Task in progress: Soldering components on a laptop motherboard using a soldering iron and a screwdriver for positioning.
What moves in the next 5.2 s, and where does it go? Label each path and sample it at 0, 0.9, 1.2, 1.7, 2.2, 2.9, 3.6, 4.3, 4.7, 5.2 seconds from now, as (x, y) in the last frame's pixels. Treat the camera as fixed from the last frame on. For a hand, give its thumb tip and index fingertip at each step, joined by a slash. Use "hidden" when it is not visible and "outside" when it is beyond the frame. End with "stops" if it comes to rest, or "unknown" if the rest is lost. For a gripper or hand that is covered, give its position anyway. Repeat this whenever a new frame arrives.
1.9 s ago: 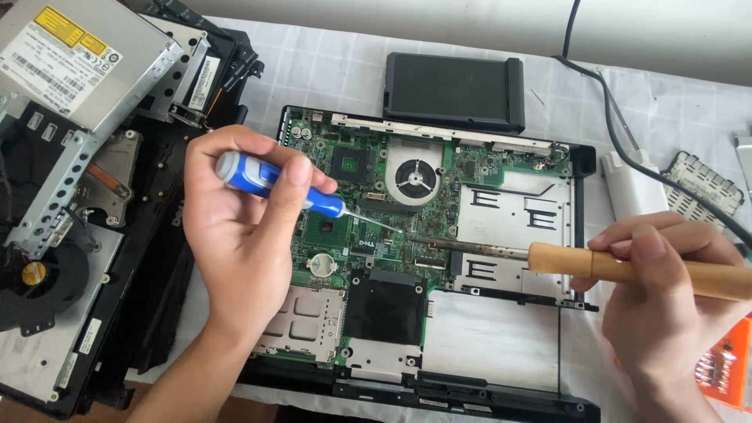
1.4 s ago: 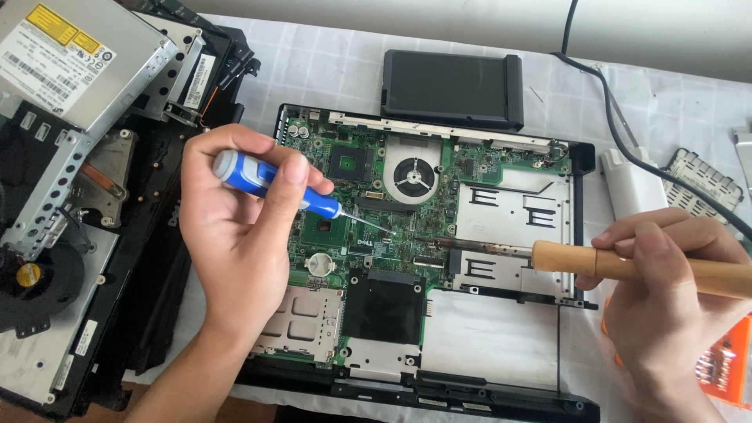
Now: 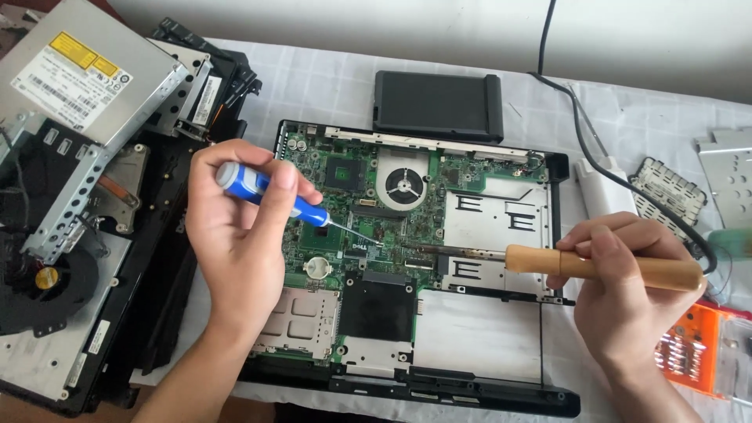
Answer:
blue and gray screwdriver: (302, 210) (303, 211) (257, 197) (239, 212) (258, 220) (221, 188) (217, 192) (215, 190) (208, 188) (161, 210)
wooden-handled soldering iron: (545, 261) (543, 263) (529, 256) (522, 255) (523, 246) (492, 232) (465, 227) (459, 227) (465, 224) (479, 219)
left hand: (288, 174)/(265, 162) (292, 174)/(267, 166) (224, 164)/(204, 159) (200, 171)/(190, 161) (245, 186)/(206, 173) (244, 165)/(189, 154) (244, 170)/(192, 157) (242, 166)/(186, 154) (238, 167)/(182, 153) (203, 180)/(140, 170)
right hand: (599, 237)/(595, 269) (599, 237)/(598, 269) (592, 241)/(575, 255) (593, 247)/(571, 259) (591, 238)/(567, 238) (539, 251)/(536, 236) (507, 248)/(501, 234) (500, 247)/(493, 235) (505, 242)/(503, 233) (529, 239)/(522, 221)

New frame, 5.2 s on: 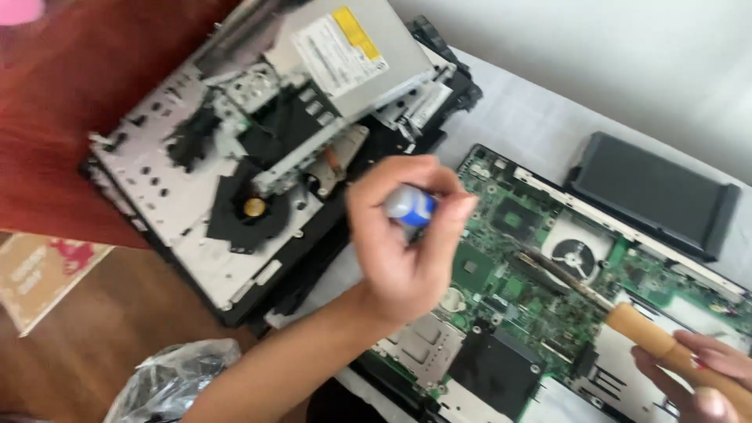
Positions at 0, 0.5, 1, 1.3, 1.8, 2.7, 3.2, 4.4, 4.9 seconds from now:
blue and gray screwdriver: (421, 209) (463, 220) (471, 220) (473, 221) (473, 222) (472, 226) stops
wooden-handled soldering iron: (640, 330) (658, 341) (653, 341) (650, 339) (648, 337) (654, 335) (644, 331) stops
left hand: (464, 197)/(430, 171) (436, 188)/(413, 159) (444, 189)/(422, 156) (447, 189)/(425, 158) (448, 191)/(426, 160) (451, 191)/(429, 160) (455, 196)/(433, 164) (459, 196)/(429, 168) (460, 193)/(430, 167)
right hand: (706, 391)/(698, 363) (730, 393)/(722, 369) (725, 393)/(713, 371) (720, 390)/(709, 369) (716, 383)/(707, 367) (725, 384)/(711, 365) (708, 375)/(698, 358) stops

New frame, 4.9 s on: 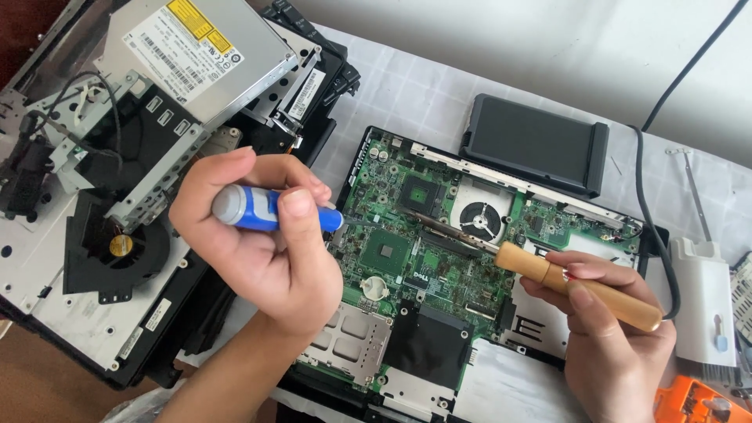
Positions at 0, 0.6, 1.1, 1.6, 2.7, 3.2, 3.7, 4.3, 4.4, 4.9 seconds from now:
blue and gray screwdriver: (321, 217) (320, 215) (320, 215) (321, 216) (325, 219) (324, 221) (306, 210) (311, 207) stops
left hand: (291, 183)/(249, 162) (289, 182)/(248, 161) (287, 182)/(249, 159) (291, 181)/(250, 160) (296, 184)/(257, 165) (298, 188)/(256, 167) (331, 185)/(285, 178) (337, 182)/(293, 174) stops
right hand: (579, 292)/(570, 279) (591, 292)/(583, 281) (596, 292)/(587, 282) (591, 290)/(580, 279) (578, 287)/(566, 275) (584, 292)/(575, 280) (577, 292)/(566, 278) stops

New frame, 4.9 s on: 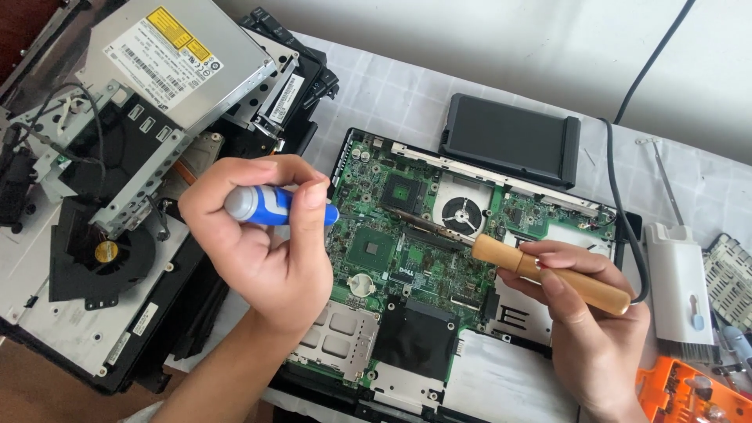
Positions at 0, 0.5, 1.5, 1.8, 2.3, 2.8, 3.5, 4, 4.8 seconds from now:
blue and gray screwdriver: (288, 207) (284, 208) (281, 208) (282, 208) (284, 207) (286, 206) (291, 206) (349, 223) (355, 221)
wooden-handled soldering iron: (503, 256) (505, 256) (516, 259) (510, 258) (508, 258) (512, 258) (564, 273) (581, 290) (586, 292)
left hand: (312, 180)/(267, 177) (306, 180)/(263, 176) (306, 182)/(260, 175) (307, 182)/(261, 177) (308, 179)/(265, 175) (309, 180)/(264, 174) (311, 179)/(266, 173) (337, 187)/(291, 175) (341, 190)/(299, 176)
right hand: (552, 280)/(541, 269) (553, 279)/(544, 267) (564, 282)/(558, 269) (560, 280)/(552, 268) (557, 281)/(550, 266) (563, 280)/(554, 267) (629, 296)/(619, 282) (654, 312)/(640, 306) (657, 311)/(642, 301)

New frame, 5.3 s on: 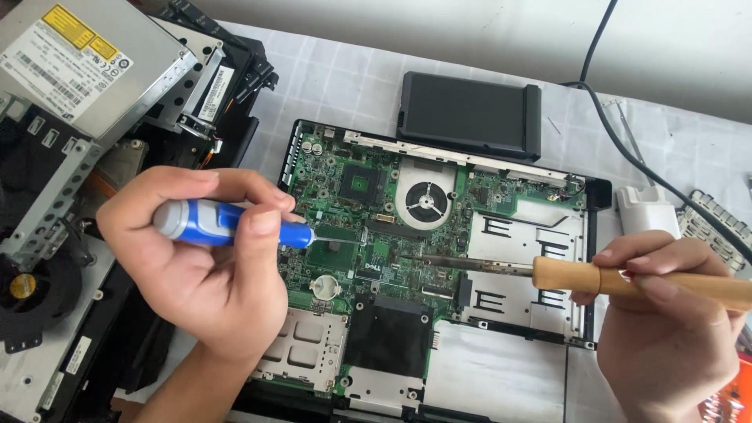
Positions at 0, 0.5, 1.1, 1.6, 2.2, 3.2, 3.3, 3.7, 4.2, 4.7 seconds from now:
blue and gray screwdriver: (283, 233) (289, 246) (285, 240) (302, 242) (300, 242) (316, 241) stops
wooden-handled soldering iron: (573, 276) (574, 274) (576, 271) (577, 272) (588, 268) (604, 262) stops
left hand: (260, 199)/(208, 191) (322, 239)/(244, 217) (317, 231)/(242, 210) (301, 216)/(228, 208) (318, 229)/(251, 209) (308, 210)/(242, 198) (305, 210)/(237, 198) stops
right hand: (657, 288)/(640, 287) (658, 283)/(638, 282) (657, 281)/(644, 281) (662, 280)/(648, 280) (672, 279)/(660, 274) (691, 258)/(683, 257) stops

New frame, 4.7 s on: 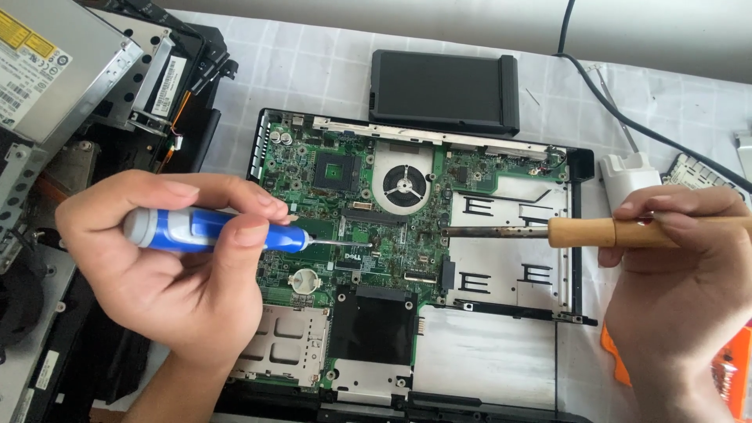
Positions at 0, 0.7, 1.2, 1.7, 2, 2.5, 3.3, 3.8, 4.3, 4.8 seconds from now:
left hand: (254, 204)/(177, 198) (246, 197)/(178, 201) (242, 199)/(170, 202) (242, 201)/(171, 199) (238, 201)/(169, 201) (238, 199)/(169, 199) (238, 197)/(169, 196) (240, 195)/(171, 199) (227, 197)/(162, 194) (229, 198)/(163, 195)

